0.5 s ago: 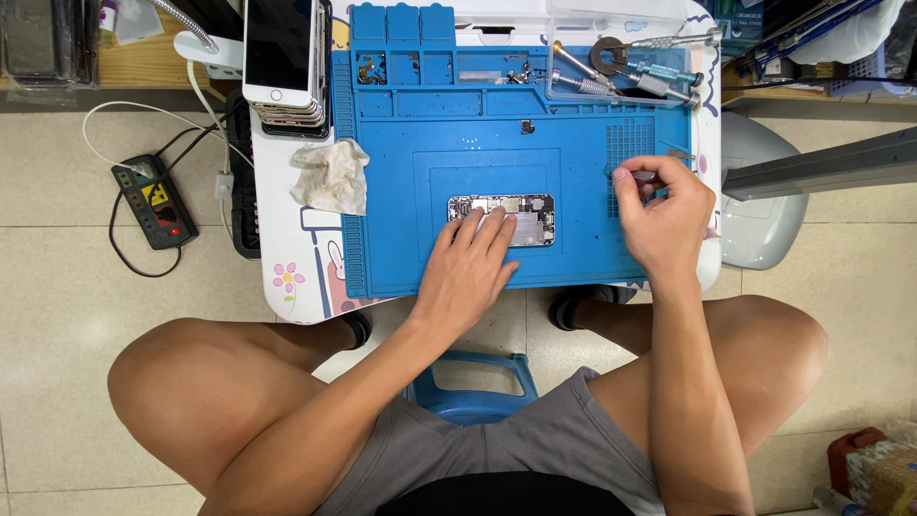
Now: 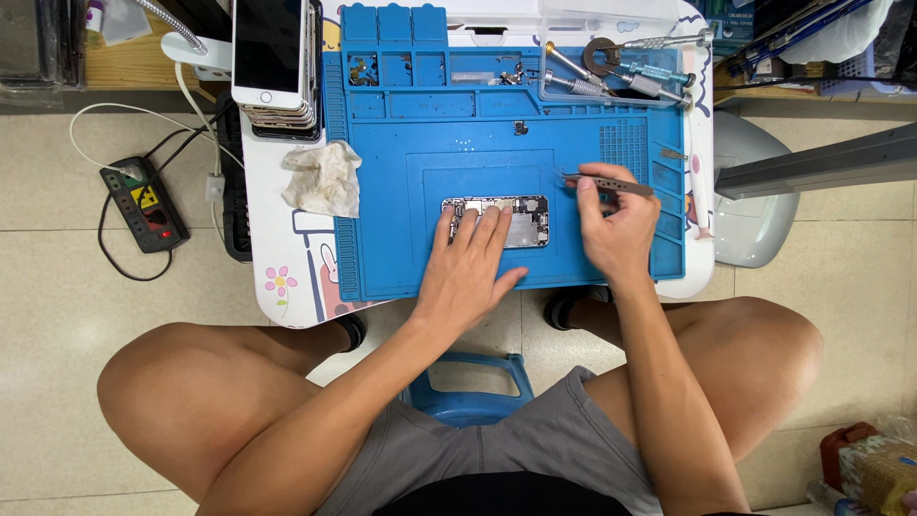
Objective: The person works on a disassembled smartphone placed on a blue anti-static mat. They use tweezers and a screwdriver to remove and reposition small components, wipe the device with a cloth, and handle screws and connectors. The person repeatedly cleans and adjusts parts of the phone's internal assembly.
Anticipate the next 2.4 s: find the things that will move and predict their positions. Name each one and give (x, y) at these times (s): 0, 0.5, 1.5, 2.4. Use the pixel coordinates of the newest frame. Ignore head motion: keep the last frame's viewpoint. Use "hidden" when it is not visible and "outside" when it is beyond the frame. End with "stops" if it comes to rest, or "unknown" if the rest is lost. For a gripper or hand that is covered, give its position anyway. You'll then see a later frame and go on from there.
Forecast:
dark metal curved tweezers: (609, 183) (594, 190) (586, 182) (586, 182)

